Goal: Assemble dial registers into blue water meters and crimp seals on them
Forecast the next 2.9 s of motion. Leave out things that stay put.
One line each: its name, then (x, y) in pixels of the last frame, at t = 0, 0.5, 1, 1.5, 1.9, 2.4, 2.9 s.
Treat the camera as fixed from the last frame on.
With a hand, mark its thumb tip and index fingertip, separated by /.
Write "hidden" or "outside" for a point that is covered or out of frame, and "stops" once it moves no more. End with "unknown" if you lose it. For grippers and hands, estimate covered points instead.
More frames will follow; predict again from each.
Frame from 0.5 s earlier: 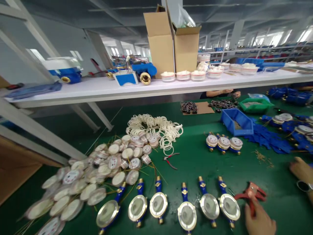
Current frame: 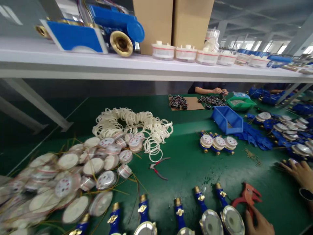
orange-red crimping pliers: (256, 206) (257, 205) (269, 211) (265, 208) (263, 204) (264, 208) (266, 233)

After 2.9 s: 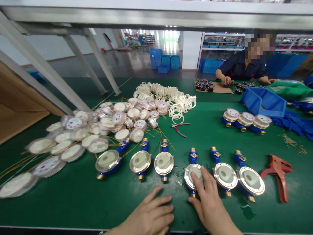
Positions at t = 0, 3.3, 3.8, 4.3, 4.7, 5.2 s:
round white dial register with wires: (137, 135) (137, 135) (149, 118) (194, 151) (267, 193) (275, 193)
left hand: (163, 215)/(175, 213) (187, 227)/(200, 221) (158, 122)/(156, 118) (206, 179)/(196, 132) outside/(279, 161) (283, 197)/(283, 168)

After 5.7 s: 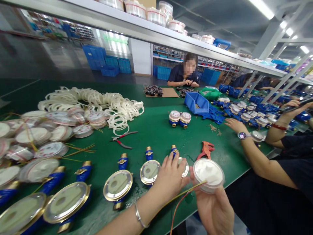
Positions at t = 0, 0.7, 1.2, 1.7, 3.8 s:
round white dial register with wires: (208, 175) (200, 175) (200, 171) (188, 171) (180, 183)
left hand: (190, 176)/(186, 160) (192, 195)/(191, 180) (190, 203)/(191, 223) (175, 200)/(181, 206) (174, 233)/(176, 227)
right hand: (222, 186)/(214, 165) (211, 177)/(208, 161) (208, 171)/(204, 159) (194, 175)/(190, 162) (179, 192)/(175, 176)

